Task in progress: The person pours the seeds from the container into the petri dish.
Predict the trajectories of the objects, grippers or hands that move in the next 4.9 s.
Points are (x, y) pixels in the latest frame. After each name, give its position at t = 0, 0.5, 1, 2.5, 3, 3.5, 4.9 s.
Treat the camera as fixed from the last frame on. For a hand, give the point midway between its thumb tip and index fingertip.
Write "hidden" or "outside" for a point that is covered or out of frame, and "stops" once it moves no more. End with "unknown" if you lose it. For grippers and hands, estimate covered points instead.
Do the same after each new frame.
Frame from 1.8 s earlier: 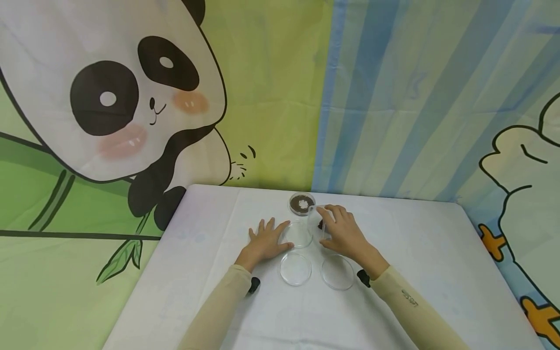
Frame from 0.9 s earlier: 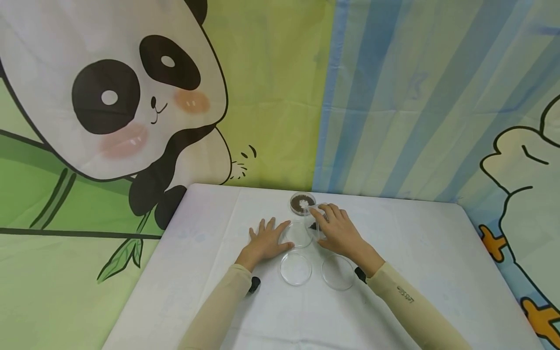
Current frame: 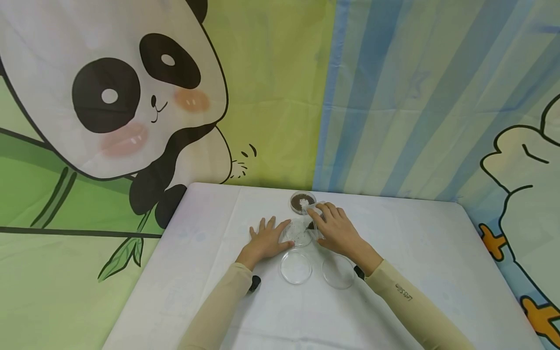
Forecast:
clear plastic seed container: (316, 223) (315, 223) (315, 223) (319, 221) (334, 223) (352, 222) (406, 232)
right hand: (311, 227) (311, 227) (310, 227) (317, 223) (334, 224) (358, 224) (414, 231)

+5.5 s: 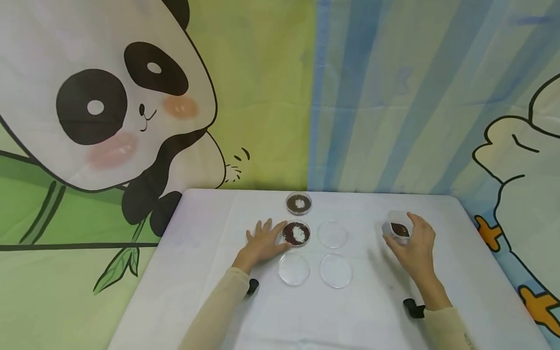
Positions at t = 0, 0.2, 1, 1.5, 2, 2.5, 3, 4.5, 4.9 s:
clear petri dish lid: (333, 234) (333, 234) (333, 234) (332, 234) (331, 235) (331, 235) (328, 233) (314, 225) (306, 224)
right hand: (394, 225) (368, 229) (341, 237) (338, 237) (338, 236) (335, 233) (331, 230) (311, 223) (303, 223)

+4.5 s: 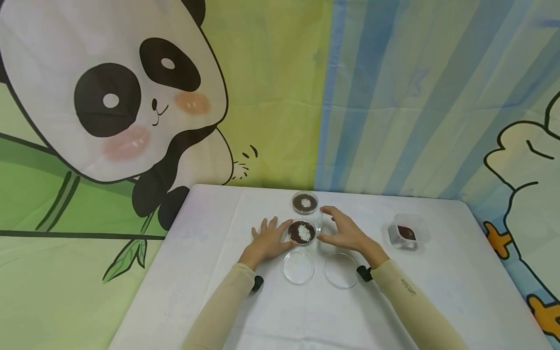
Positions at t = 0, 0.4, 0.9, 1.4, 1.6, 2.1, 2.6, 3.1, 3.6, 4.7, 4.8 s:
clear petri dish lid: (320, 225) (313, 224) (307, 225) (302, 226) (301, 227) (299, 230) stops
right hand: (317, 222) (310, 223) (303, 222) (298, 225) (296, 226) (293, 229) (292, 231) (304, 229) (337, 239) (413, 231) (414, 232)

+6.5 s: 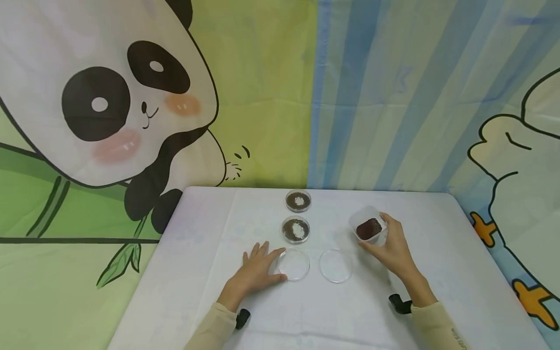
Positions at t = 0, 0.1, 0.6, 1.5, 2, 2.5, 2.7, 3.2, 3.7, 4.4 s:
clear plastic seed container: (367, 227) (363, 227) (346, 235) (325, 249) (319, 250) (314, 250) stops
right hand: (371, 229) (366, 230) (348, 239) (326, 252) (318, 254) (311, 255) (309, 256) stops

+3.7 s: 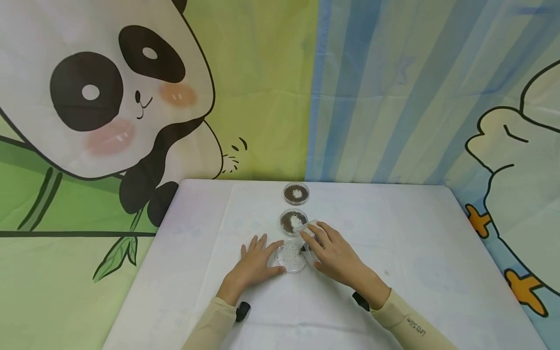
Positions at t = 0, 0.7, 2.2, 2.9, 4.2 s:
clear plastic seed container: (310, 243) (309, 243) (310, 242) (315, 242) (375, 222)
right hand: (306, 250) (305, 250) (305, 249) (316, 245) (383, 226)

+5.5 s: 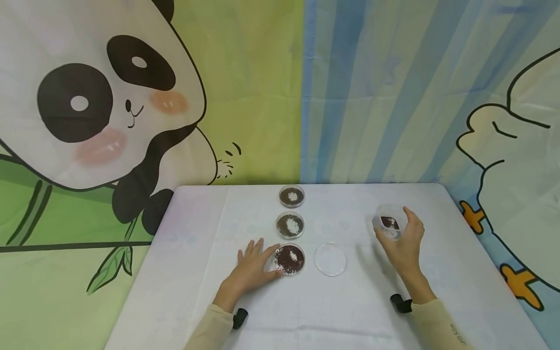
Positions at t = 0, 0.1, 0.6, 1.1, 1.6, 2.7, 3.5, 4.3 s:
clear petri dish lid: (331, 259) (331, 259) (331, 259) (331, 259) (328, 258) (315, 256) (289, 257) hidden
right hand: (390, 220) (382, 221) (355, 229) (336, 258) (331, 260) (310, 254) (284, 255) unknown

